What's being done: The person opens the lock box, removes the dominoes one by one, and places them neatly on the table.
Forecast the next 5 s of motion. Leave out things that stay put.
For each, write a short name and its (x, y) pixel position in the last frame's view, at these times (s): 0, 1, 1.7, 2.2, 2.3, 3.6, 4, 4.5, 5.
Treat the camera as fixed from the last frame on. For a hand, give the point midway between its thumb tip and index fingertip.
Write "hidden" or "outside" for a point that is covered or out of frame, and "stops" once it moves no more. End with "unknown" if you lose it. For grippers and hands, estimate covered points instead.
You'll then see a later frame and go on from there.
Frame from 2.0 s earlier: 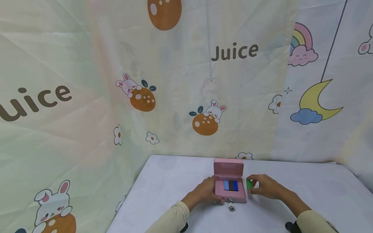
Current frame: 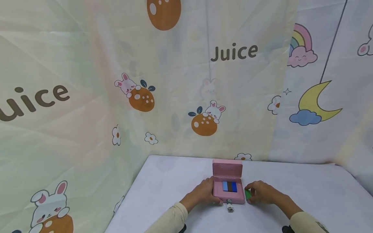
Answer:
right hand: (249, 198) (249, 198) (250, 195) (242, 190) (240, 189) (229, 192) (228, 191) stops

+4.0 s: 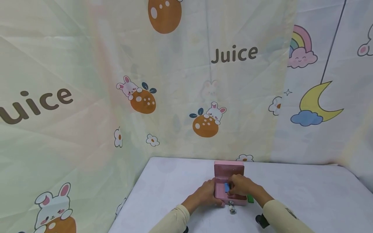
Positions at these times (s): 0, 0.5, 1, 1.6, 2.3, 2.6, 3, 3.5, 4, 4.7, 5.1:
light blue domino: (227, 187) (227, 187) (225, 189) (221, 189) (218, 190) stops
right hand: (230, 193) (229, 192) (228, 192) (223, 194) (218, 191) stops

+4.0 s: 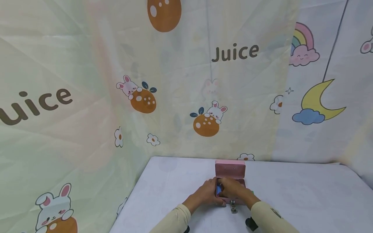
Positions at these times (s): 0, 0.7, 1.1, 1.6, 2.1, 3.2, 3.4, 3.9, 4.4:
light blue domino: (219, 190) (219, 190) (219, 190) (219, 189) (220, 188) (227, 187) (229, 188) (233, 188) (236, 187)
right hand: (220, 192) (220, 192) (219, 192) (220, 192) (220, 192) (225, 190) (228, 191) (233, 192) (236, 192)

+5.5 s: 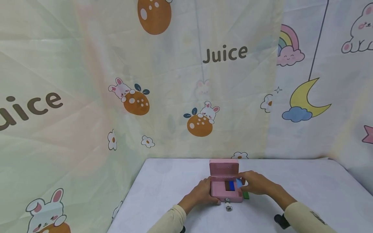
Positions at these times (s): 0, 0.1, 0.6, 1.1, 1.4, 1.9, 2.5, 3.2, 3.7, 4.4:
light blue domino: (240, 183) (240, 183) (247, 184) (251, 186) (251, 189) (252, 192) stops
right hand: (239, 187) (240, 187) (248, 188) (252, 190) (253, 193) (253, 196) (253, 197) (253, 197) (253, 194) (238, 188)

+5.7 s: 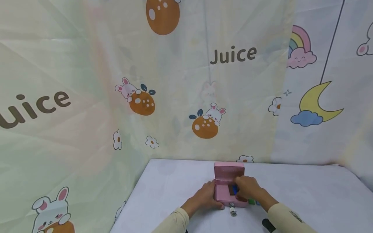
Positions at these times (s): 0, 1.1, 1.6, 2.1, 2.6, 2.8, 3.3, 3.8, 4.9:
dark blue domino: (235, 190) (224, 191) (222, 191) (222, 192) (223, 192) (223, 192) (223, 191) (225, 190) (230, 190)
brown domino: (231, 190) (220, 193) stops
right hand: (237, 193) (223, 195) (220, 195) (222, 195) (222, 194) (222, 194) (223, 195) (224, 195) (231, 194)

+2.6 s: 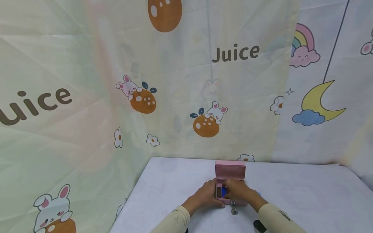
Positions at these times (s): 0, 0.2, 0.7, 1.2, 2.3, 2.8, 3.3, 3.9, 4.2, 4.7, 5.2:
dark blue domino: (224, 191) (224, 191) (224, 190) (225, 189) (231, 188) (236, 188) (242, 188) (247, 187) (251, 187) (258, 189) (265, 194)
right hand: (223, 193) (223, 193) (224, 194) (225, 193) (232, 193) (236, 192) (242, 193) (248, 192) (253, 192) (260, 193) (266, 197)

